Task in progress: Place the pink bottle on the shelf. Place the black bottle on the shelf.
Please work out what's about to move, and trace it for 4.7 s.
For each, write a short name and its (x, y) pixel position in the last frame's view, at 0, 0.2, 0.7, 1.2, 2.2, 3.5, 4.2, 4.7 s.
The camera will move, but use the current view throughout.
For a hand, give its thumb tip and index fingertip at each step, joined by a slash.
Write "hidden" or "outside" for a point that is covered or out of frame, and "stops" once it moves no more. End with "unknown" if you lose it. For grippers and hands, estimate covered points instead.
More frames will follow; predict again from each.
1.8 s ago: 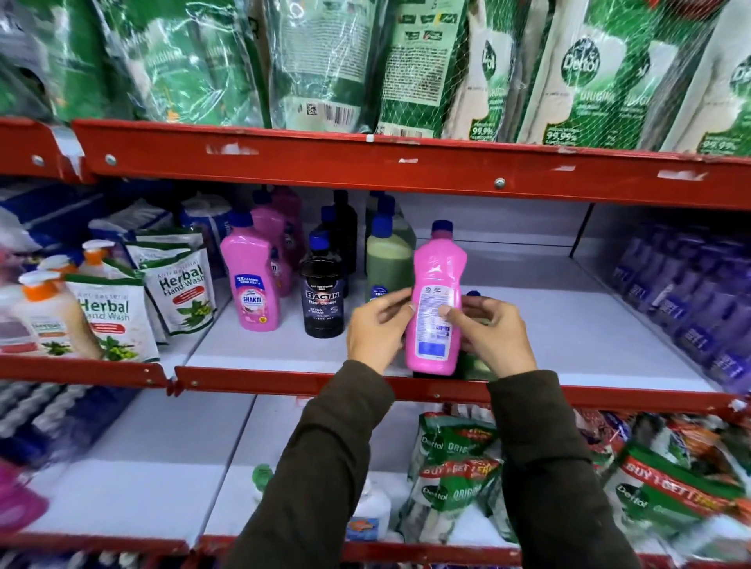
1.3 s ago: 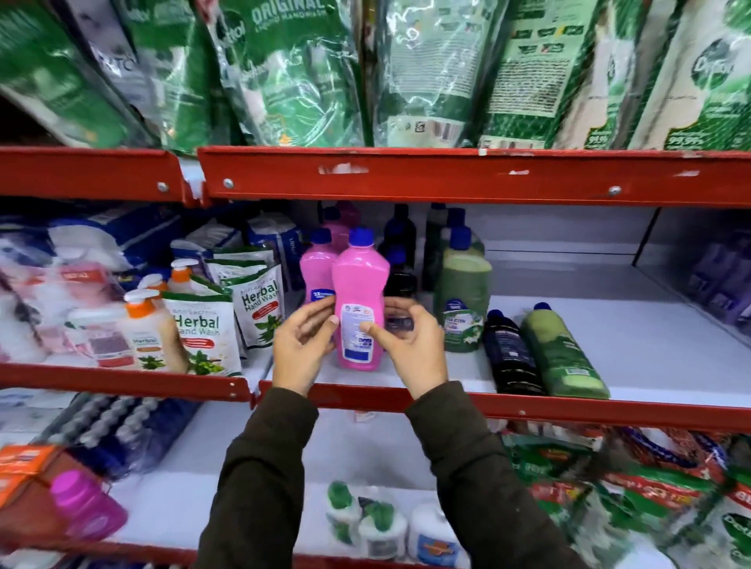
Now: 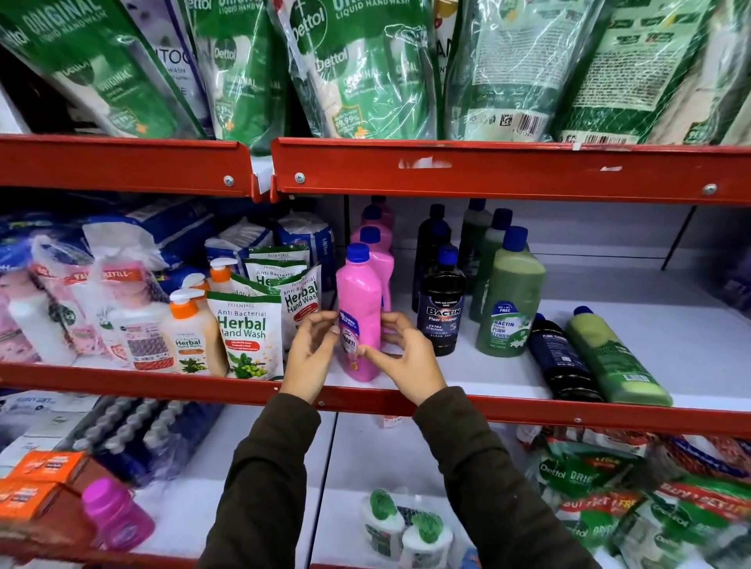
black bottle with blue cap: (562, 360) (562, 360) (562, 360) (557, 358) (568, 326) (442, 329) stops
left hand: (335, 334)/(337, 320) (337, 333)/(336, 310) (351, 326)/(337, 305) (541, 344)/(529, 348) (562, 340)/(542, 318) (439, 354)/(420, 317) (425, 349)/(415, 329) (575, 346)/(564, 333)
right hand: (357, 352)/(374, 321) (373, 343)/(381, 308) (420, 336)/(417, 315) (579, 351)/(573, 345) (580, 347)/(585, 324) (444, 367)/(453, 333) (481, 357)/(480, 328) (639, 362)/(628, 344)

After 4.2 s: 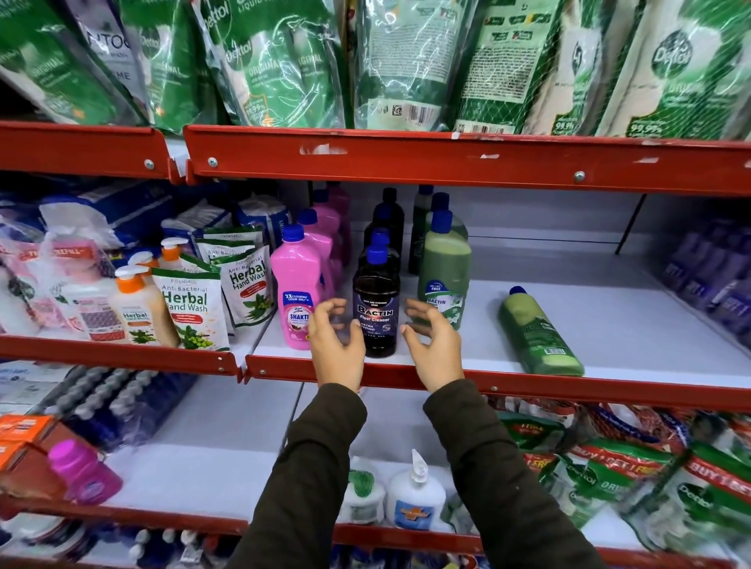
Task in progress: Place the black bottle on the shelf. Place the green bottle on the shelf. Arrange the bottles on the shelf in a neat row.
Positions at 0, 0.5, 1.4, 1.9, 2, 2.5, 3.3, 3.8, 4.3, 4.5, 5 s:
green bottle with blue cap: (539, 334) (533, 330) (472, 302) (456, 298) (456, 299) (452, 301) (451, 301) (458, 309) stops
left hand: (354, 323)/(344, 304) (496, 322)/(491, 310) (450, 326)/(444, 291) (423, 321)/(431, 310) (433, 324)/(433, 308) (439, 319)/(432, 303) (416, 303)/(429, 286) (443, 319)/(435, 295) (343, 294)/(350, 280) (334, 298)/(359, 282) (322, 314)/(348, 296)
right hand: (406, 330)/(408, 304) (555, 337)/(551, 321) (477, 332)/(492, 296) (475, 325)/(476, 301) (476, 327)/(471, 303) (456, 347)/(463, 312) (502, 312)/(481, 289) (512, 321)/(489, 296) (401, 328)/(406, 301) (409, 312)/(400, 291) (412, 323)/(402, 300)

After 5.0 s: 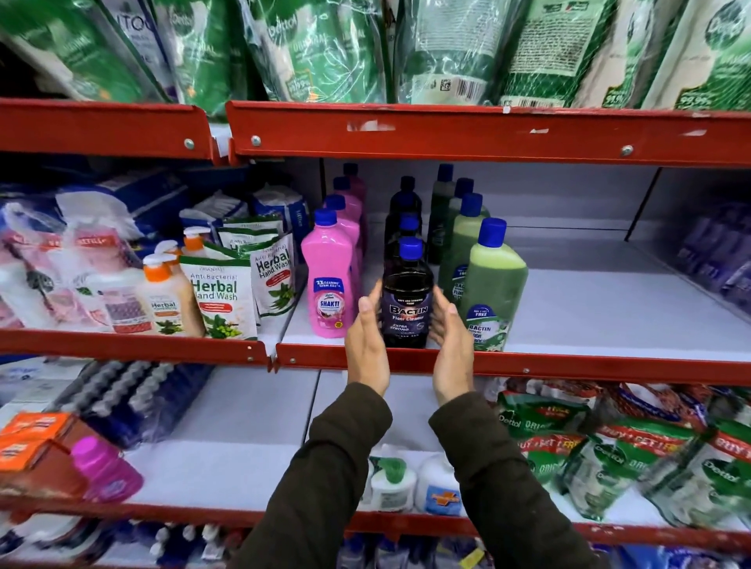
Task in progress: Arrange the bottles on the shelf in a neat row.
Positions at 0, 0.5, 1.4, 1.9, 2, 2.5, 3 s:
pink bottle with blue cap: (329, 276) (329, 276) (323, 284) (316, 284) stops
left hand: (366, 295)/(383, 280) (311, 299)/(317, 272) (280, 293)/(306, 274) (285, 296)/(287, 273) (290, 307)/(289, 286) (387, 310)/(383, 288) (409, 318)/(396, 288)
right hand: (450, 304)/(437, 283) (397, 319)/(387, 296) (348, 300)/(342, 282) (359, 315)/(349, 296) (388, 323)/(376, 305) (427, 318)/(432, 294) (473, 333)/(481, 310)

